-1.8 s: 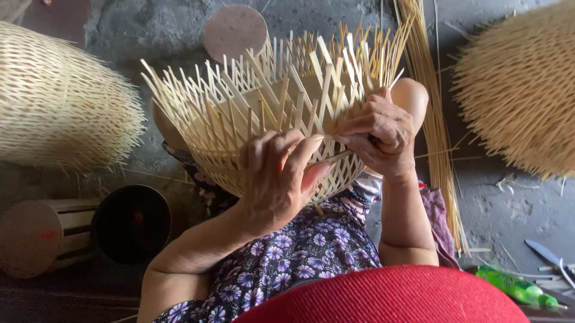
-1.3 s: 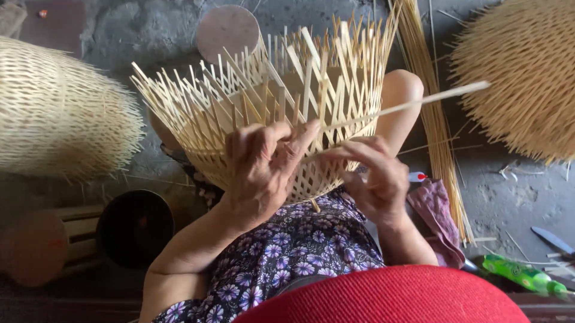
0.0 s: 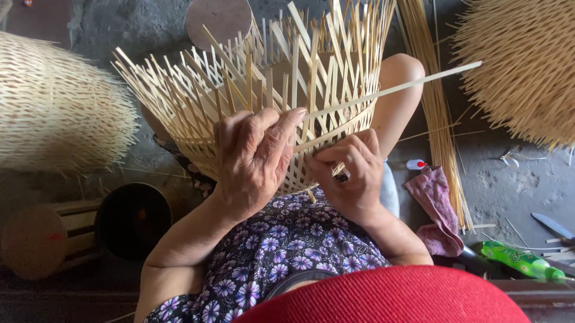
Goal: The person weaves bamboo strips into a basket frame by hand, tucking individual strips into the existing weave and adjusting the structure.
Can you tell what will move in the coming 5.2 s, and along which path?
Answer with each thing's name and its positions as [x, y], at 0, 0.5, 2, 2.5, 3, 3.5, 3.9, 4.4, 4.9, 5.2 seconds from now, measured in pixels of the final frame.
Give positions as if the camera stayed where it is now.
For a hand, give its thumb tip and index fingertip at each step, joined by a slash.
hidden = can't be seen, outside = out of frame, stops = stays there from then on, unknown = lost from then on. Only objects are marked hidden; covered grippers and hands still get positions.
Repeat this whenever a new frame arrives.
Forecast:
unfinished open-weave bamboo basket: [263, 106] [262, 107] [264, 131] [266, 124] [269, 117] [274, 118] [270, 112] [268, 113] stops
long thin bamboo weaving strip: [392, 91] [392, 90] [372, 128] [325, 123] [325, 126] [329, 128] [330, 128] [388, 115] [406, 146] [406, 155]
left hand: [294, 132]/[295, 110] [298, 131]/[299, 108] [165, 156]/[148, 143] [272, 161]/[205, 137] [274, 166]/[210, 145] [285, 173]/[231, 152] [298, 166]/[267, 141] [292, 152]/[282, 133] [290, 146]/[277, 136] [289, 145]/[278, 136]
right hand: [314, 160]/[326, 161] [317, 153]/[325, 158] [395, 153]/[407, 143] [319, 128]/[326, 123] [317, 132]/[330, 124] [313, 134]/[322, 124] [313, 134]/[322, 127] [366, 127]/[369, 125] [309, 125]/[311, 108] [309, 121]/[310, 109]

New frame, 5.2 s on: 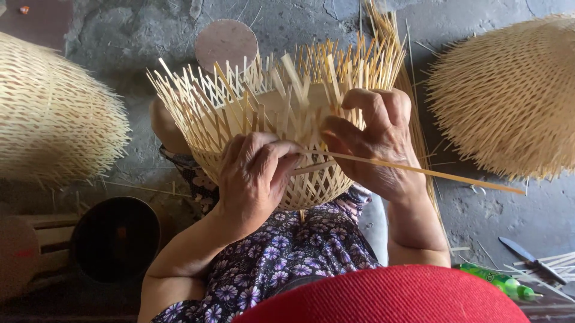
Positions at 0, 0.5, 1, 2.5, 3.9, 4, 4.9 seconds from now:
unfinished open-weave bamboo basket: [280, 126] [277, 129] [272, 133] stops
long thin bamboo weaving strip: [409, 169] [399, 168] [402, 174] [418, 219] [423, 103] [424, 109] [368, 118]
left hand: [299, 157]/[292, 147] [299, 157]/[288, 147] [299, 157]/[286, 149] [304, 157]/[290, 155] [301, 157]/[290, 148] [297, 152]/[289, 148] [306, 138]/[288, 139]
right hand: [320, 135]/[324, 124] [309, 145]/[318, 128] [309, 148]/[311, 135] [306, 148]/[311, 126] [303, 161]/[323, 155] [301, 163]/[313, 148] [327, 136]/[334, 131]

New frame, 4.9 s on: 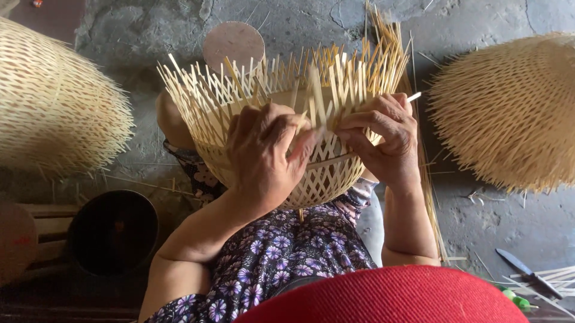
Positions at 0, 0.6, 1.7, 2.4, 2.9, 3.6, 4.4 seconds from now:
long thin bamboo weaving strip: [377, 115] [364, 130] [358, 128] stops
left hand: [316, 132]/[298, 132] [317, 123]/[302, 126] [316, 172]/[289, 138] [298, 170]/[251, 140] [291, 125]/[279, 99] [318, 131]/[299, 91] [316, 124]/[299, 88]
right hand: [336, 131]/[344, 126] [338, 134]/[348, 130] [345, 131]/[349, 128] [349, 131]/[353, 130] [345, 133]/[355, 131] [344, 134]/[352, 133] [340, 133]/[347, 134]

